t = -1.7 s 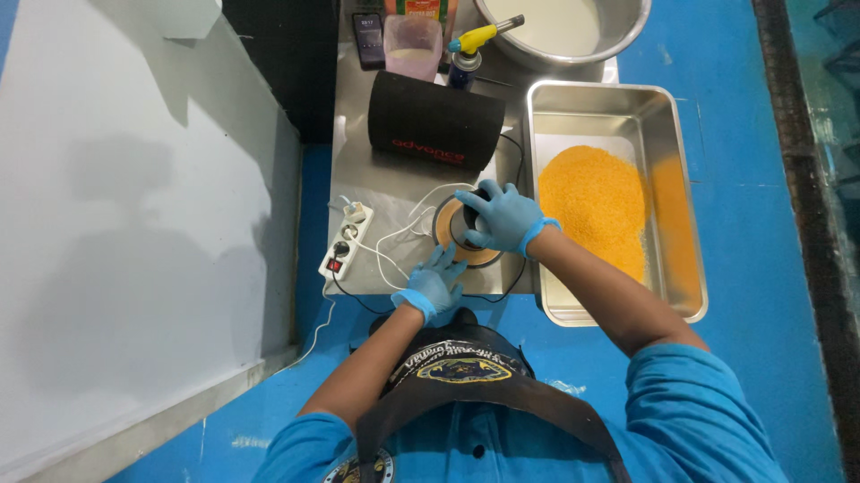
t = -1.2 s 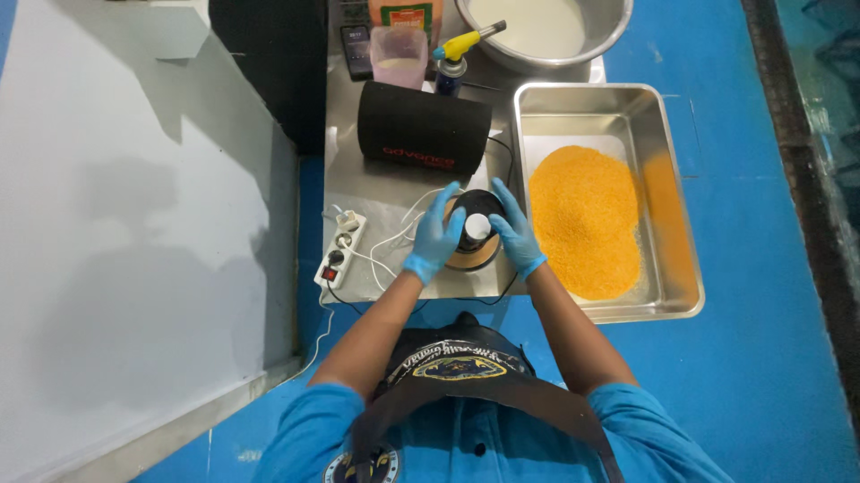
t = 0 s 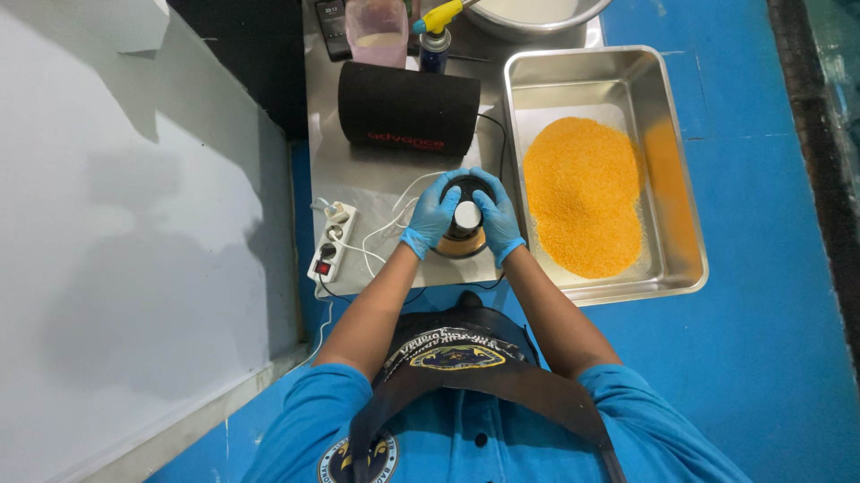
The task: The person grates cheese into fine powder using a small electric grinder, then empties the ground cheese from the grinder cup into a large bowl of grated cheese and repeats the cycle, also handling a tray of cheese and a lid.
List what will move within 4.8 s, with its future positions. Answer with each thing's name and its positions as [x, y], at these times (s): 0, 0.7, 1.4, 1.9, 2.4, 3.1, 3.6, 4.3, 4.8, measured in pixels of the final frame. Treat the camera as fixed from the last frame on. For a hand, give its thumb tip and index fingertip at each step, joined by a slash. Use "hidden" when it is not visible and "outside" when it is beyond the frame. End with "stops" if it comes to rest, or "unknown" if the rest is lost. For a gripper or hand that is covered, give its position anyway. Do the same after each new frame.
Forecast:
left hand: [457, 191]/[463, 173] [456, 189]/[463, 173] [456, 188]/[464, 172] [457, 188]/[464, 173] [455, 188]/[462, 172] [452, 182]/[462, 172] [390, 192]/[402, 183] [434, 305]/[431, 321] [391, 319]/[385, 339]

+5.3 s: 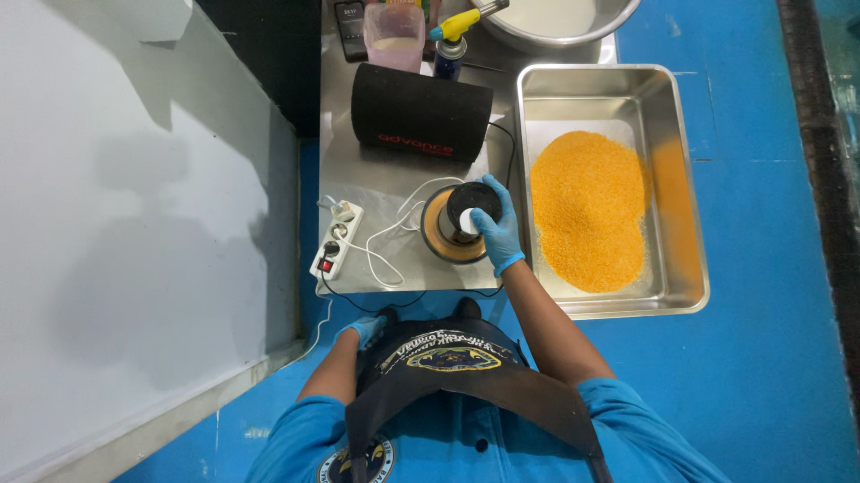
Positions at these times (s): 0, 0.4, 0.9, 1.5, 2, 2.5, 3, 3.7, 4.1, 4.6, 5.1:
right hand: [470, 212]/[485, 180] [471, 213]/[485, 180] [470, 212]/[484, 181] [471, 213]/[484, 181] [473, 214]/[487, 181] [474, 212]/[475, 200] stops

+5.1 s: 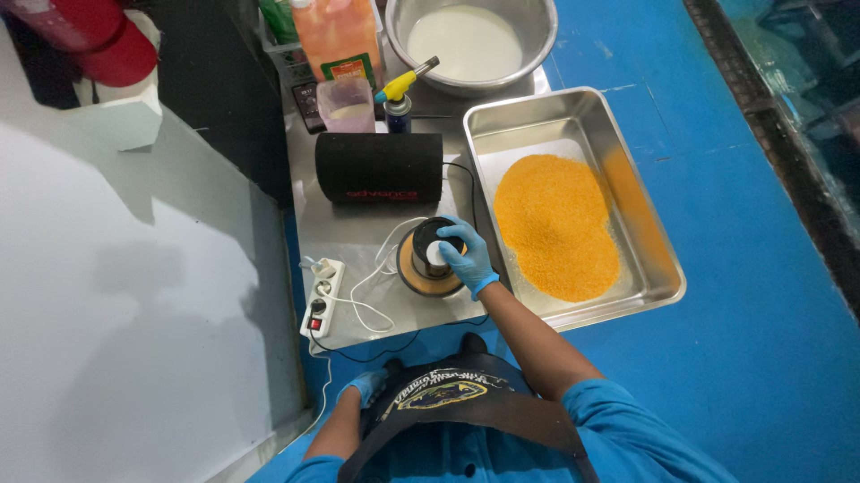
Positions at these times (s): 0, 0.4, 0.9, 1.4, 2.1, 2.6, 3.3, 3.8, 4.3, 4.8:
left hand: [398, 362]/[393, 387] [400, 364]/[397, 385] [401, 363]/[401, 383] [401, 359]/[401, 372] stops

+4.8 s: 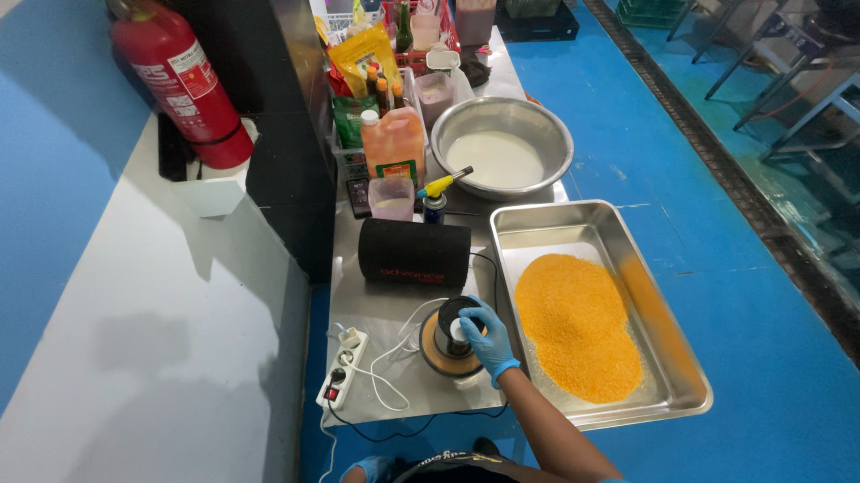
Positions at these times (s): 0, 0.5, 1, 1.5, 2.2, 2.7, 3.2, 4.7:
right hand: [462, 320]/[462, 313] [462, 320]/[461, 313] [462, 320]/[462, 314] [462, 321]/[462, 315] [462, 321]/[464, 304] [463, 322]/[464, 302] [461, 322]/[466, 300] [462, 320]/[469, 296]

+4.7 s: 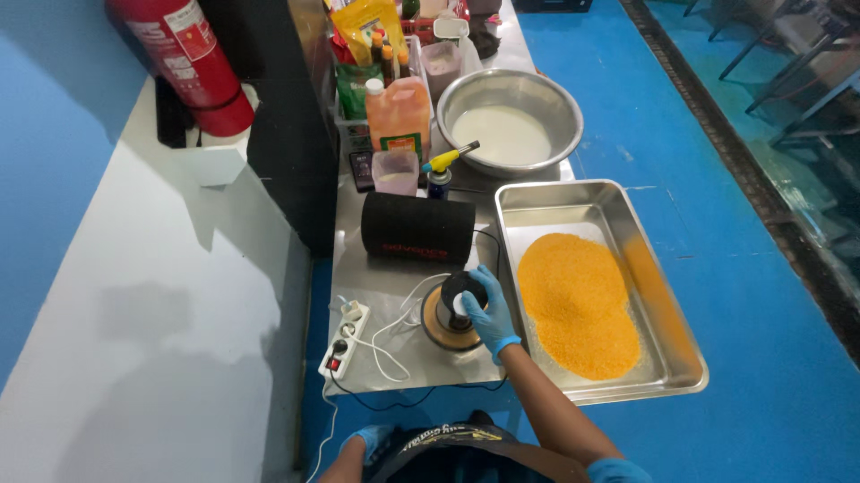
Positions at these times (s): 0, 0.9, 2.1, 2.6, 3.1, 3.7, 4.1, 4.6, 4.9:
black and steel grinder motor head: [461, 301] [460, 300] [387, 262] [399, 276] [397, 268] stops
clear round lid with dark rim: [454, 318] [456, 316] [460, 317] [460, 317] [460, 317] [461, 314] [456, 307] [377, 356] [397, 340]
left hand: [411, 419]/[406, 443] [460, 345]/[428, 309] [407, 388]/[390, 365] [407, 386]/[394, 365] [433, 316]/[419, 303] [426, 308]/[417, 305] [419, 320]/[415, 313] [372, 387]/[366, 392] [389, 372]/[389, 376]
right hand: [464, 297]/[471, 273] [450, 314]/[452, 269] [372, 270]/[369, 227] [386, 289]/[384, 244] [385, 284]/[386, 248] [490, 300]/[501, 290] [499, 290]/[498, 268] [504, 301]/[500, 294] [477, 323]/[478, 308]

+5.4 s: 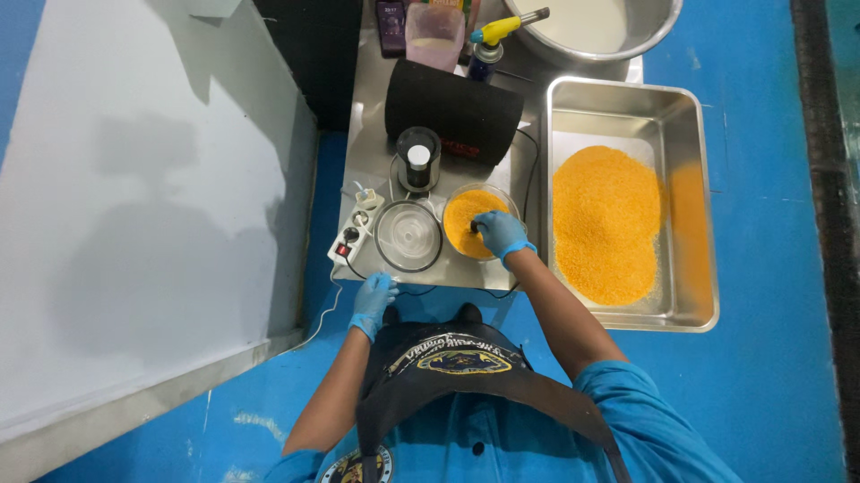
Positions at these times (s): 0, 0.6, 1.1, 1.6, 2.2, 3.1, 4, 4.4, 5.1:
clear grinder cup: [478, 221] [478, 221] [478, 221] [478, 221] [478, 221] [478, 221] [478, 221] [477, 224] [521, 225]
grinder blade with black shaft: [474, 225] [476, 225] [486, 225] [491, 215] [491, 217] [505, 159] [461, 168] stops
left hand: [390, 268]/[395, 271] [387, 266]/[395, 270] [387, 267]/[394, 272] [385, 269]/[393, 272] [383, 268]/[392, 271] [419, 253]/[425, 257] [424, 259]/[431, 263] [442, 214]/[434, 209] [487, 204]/[492, 187]
right hand: [476, 222]/[470, 218] [483, 225]/[478, 221] [504, 237]/[507, 227] [510, 228]/[508, 220] [509, 226]/[506, 218] [520, 164]/[523, 155] [456, 156]/[463, 153] [503, 206]/[517, 205] [558, 234]/[565, 239]

